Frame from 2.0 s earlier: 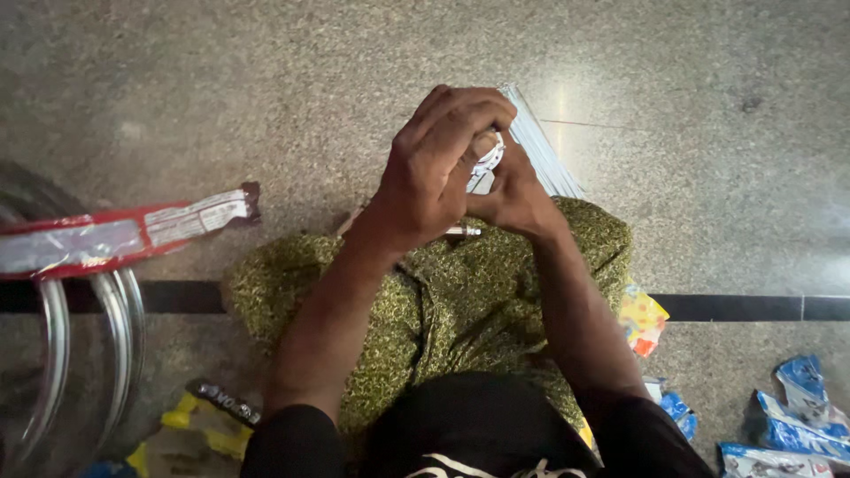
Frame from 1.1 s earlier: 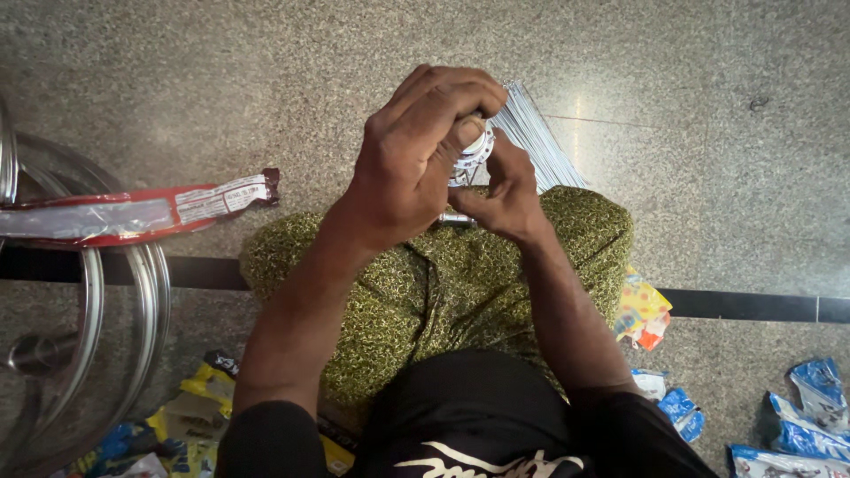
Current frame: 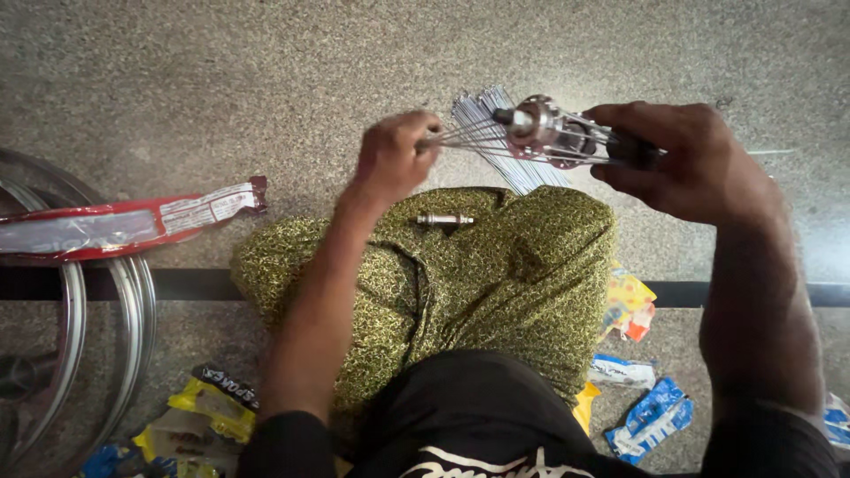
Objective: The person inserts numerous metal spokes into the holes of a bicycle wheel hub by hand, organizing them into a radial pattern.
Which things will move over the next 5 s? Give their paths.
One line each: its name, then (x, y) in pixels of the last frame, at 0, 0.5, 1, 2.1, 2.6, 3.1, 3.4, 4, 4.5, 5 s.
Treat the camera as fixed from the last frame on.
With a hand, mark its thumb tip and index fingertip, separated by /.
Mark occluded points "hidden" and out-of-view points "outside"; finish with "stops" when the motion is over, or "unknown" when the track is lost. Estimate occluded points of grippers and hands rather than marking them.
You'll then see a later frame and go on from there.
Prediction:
silver bicycle hub with spokes: (551, 133) (506, 133) (435, 134) (345, 107) (345, 107) (347, 113) (348, 114) (365, 129) (352, 150) (353, 160)
handful of metal spokes: hidden hidden hidden hidden hidden (554, 99) (644, 145) (679, 198) (625, 158) (583, 190)
right hand: (597, 172)/(587, 121) (562, 113)/(533, 53) outside/(421, 30) (522, 150)/(535, 132) (523, 137)/(530, 137) (553, 106)/(553, 93) (625, 144)/(622, 131) (636, 208)/(630, 199) (618, 194)/(601, 189) (558, 198)/(551, 198)

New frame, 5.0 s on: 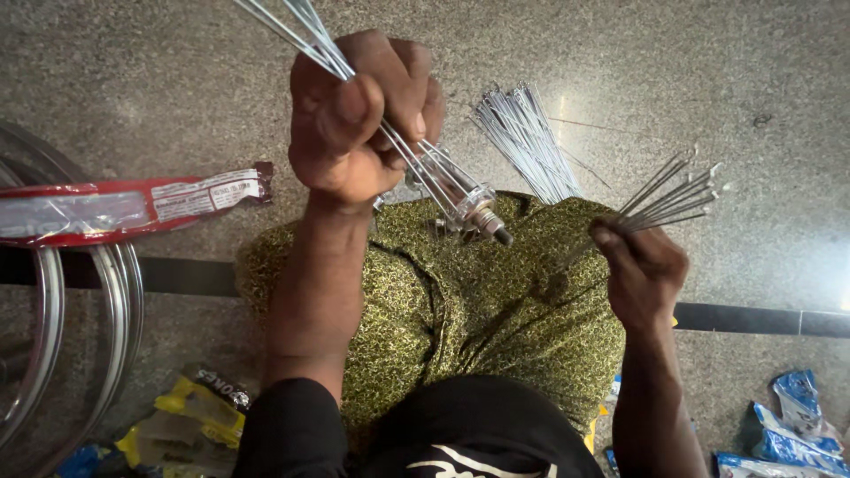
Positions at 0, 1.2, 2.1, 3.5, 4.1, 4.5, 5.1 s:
silver bicycle hub with spokes: (454, 194) (461, 202) (452, 209) (445, 198) (449, 198) (436, 142) (424, 153)
handful of metal spokes: (635, 219) (631, 266) (632, 238) (650, 223) (643, 213) (657, 174) (630, 215)
left hand: (355, 99)/(395, 128) (349, 102)/(397, 136) (333, 85)/(382, 128) (316, 65)/(373, 112) (333, 60)/(387, 106) outside/(359, 29) outside/(346, 30)
right hand: (607, 223)/(598, 222) (646, 289)/(619, 257) (608, 232)/(587, 220) (657, 245)/(630, 223) (612, 220)/(588, 191) (607, 176)/(583, 176) (640, 222)/(594, 205)

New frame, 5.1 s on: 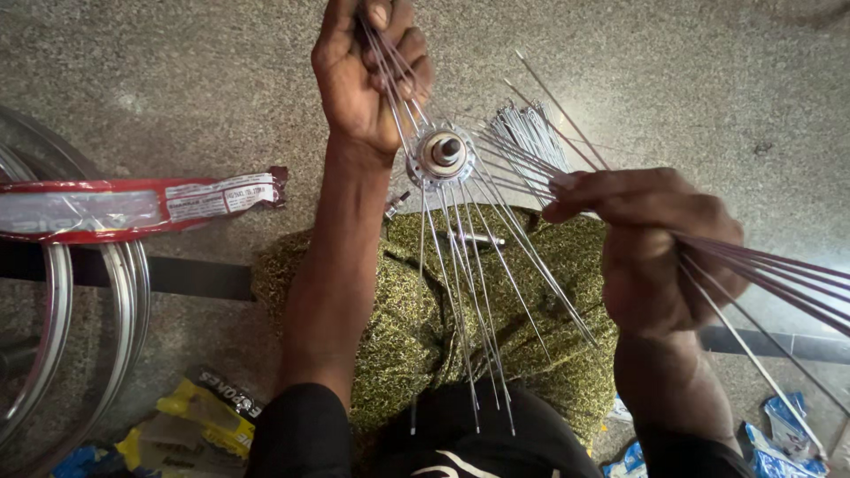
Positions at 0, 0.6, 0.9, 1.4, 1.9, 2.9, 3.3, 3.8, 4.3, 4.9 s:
silver bicycle hub with spokes: (440, 157) (446, 156) (448, 150) (449, 148) (446, 141) (484, 130) (484, 129) (487, 125) (480, 124) (472, 119)
handful of metal spokes: (651, 223) (658, 167) (653, 154) (645, 110) (566, 131) (670, 190) (670, 190) (668, 183) (671, 168) (728, 195)
left hand: outside/(372, 31) outside/(374, 36) outside/(375, 31) outside/(382, 32) outside/(371, 26) (299, 25)/(367, 62) (299, 29)/(368, 60) (303, 32)/(373, 64) (290, 29)/(361, 61) (277, 24)/(349, 56)
right hand: (661, 230)/(616, 212) (677, 171)/(630, 156) (666, 151)/(621, 140) (655, 102)/(613, 117) (548, 151)/(538, 146) (688, 194)/(660, 172) (691, 193)/(667, 169) (684, 185)/(660, 166) (678, 164)/(652, 154) (703, 183)/(688, 188)

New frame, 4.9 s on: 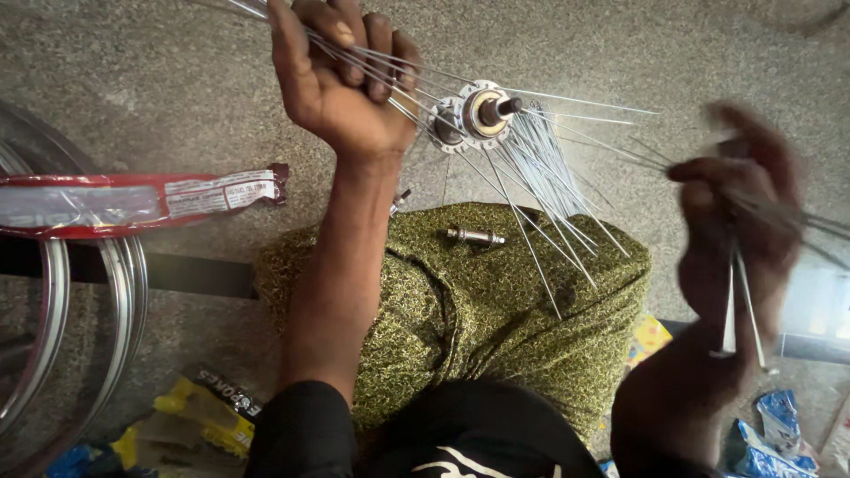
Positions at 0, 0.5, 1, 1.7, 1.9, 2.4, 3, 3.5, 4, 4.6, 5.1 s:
silver bicycle hub with spokes: (470, 118) (471, 126) (465, 123) (467, 123) (469, 124) (468, 120) (472, 136) (468, 147) (472, 163) stops
handful of metal spokes: (724, 193) (736, 220) (545, 268) (616, 274) (611, 268) (610, 271) (498, 247) (668, 310) (661, 250) (653, 219) (663, 209)
left hand: (275, 23)/(347, 55) (339, 69)/(373, 77) (282, 53)/(332, 71) (289, 55)/(341, 75) (292, 53)/(344, 76) (296, 52)/(346, 72) (319, 56)/(361, 79) (340, 50)/(377, 75) (365, 71)/(398, 92) (367, 64)/(403, 89) (368, 64)/(404, 88)
right hand: (699, 181)/(684, 186) (715, 253)/(699, 245) (588, 291)/(563, 286) (621, 282)/(593, 262) (617, 278)/(586, 254) (604, 271)/(572, 250) (484, 262)/(482, 259) (731, 354)/(699, 322) (712, 274)/(670, 245) (690, 228)/(654, 201) (734, 231)/(697, 201)

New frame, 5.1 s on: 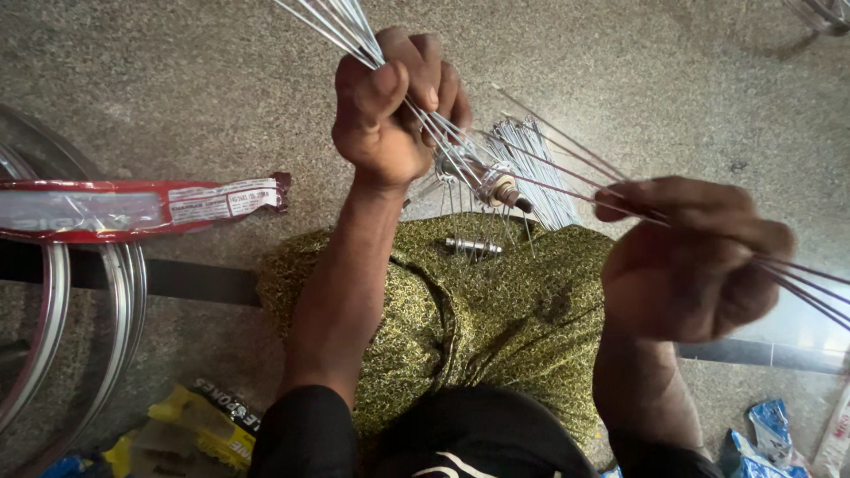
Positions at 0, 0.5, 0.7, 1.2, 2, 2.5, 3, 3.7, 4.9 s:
silver bicycle hub with spokes: (481, 174) (481, 177) (481, 177) (481, 174) (479, 171) (475, 171) (493, 175) (497, 169) (495, 165)
handful of metal spokes: (671, 223) (630, 208) (625, 207) (637, 208) (631, 212) (598, 206) (599, 177) (617, 158) (672, 332)
left hand: (389, 76)/(421, 100) (393, 77)/(427, 103) (395, 77)/(426, 103) (389, 76)/(422, 100) (382, 73)/(418, 94) (371, 62)/(406, 88) (407, 89)/(426, 107) (418, 95)/(440, 110) (368, 75)/(398, 96)
right hand: (739, 246)/(704, 216) (651, 216)/(614, 194) (636, 210)/(599, 188) (657, 214)/(619, 192) (640, 209)/(615, 188) (557, 181)/(559, 177) (566, 162)/(540, 153) (580, 141)/(553, 134) (765, 384)/(726, 347)

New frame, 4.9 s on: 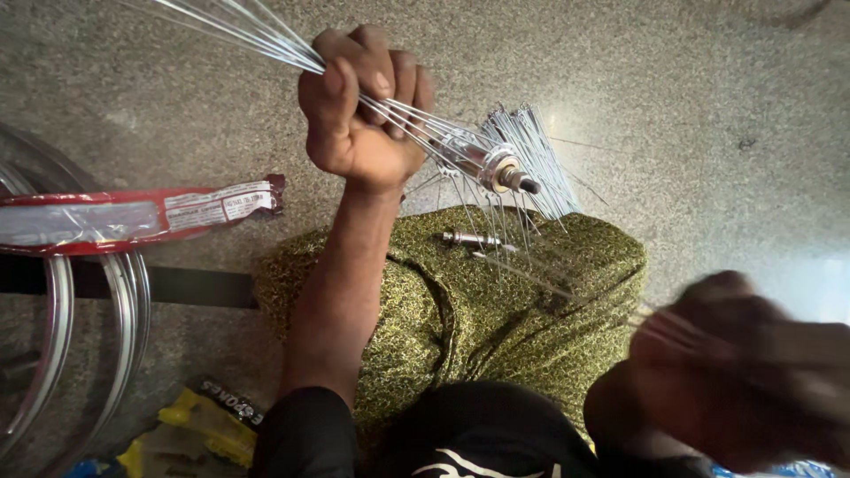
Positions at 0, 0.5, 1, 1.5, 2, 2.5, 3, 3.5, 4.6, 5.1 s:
handful of metal spokes: (664, 325) (648, 317) (644, 293) (586, 274) (662, 256) (640, 256) (624, 223) hidden hidden hidden
left hand: (341, 75)/(375, 94) (347, 75)/(384, 94) (344, 75)/(382, 94) (329, 49)/(369, 78) (319, 41)/(365, 80) (327, 44)/(367, 76) (327, 41)/(366, 75) (326, 40)/(366, 78) (335, 60)/(380, 87) (282, 37)/(344, 77)
right hand: (760, 378)/(719, 341) (656, 319)/(614, 277) (638, 281)/(609, 255) (539, 273)/(524, 272) outside/(768, 299) (791, 334)/(696, 288) (774, 271)/(703, 250) (697, 225)/(676, 185) (545, 163)/(582, 138) (547, 159)/(545, 160)

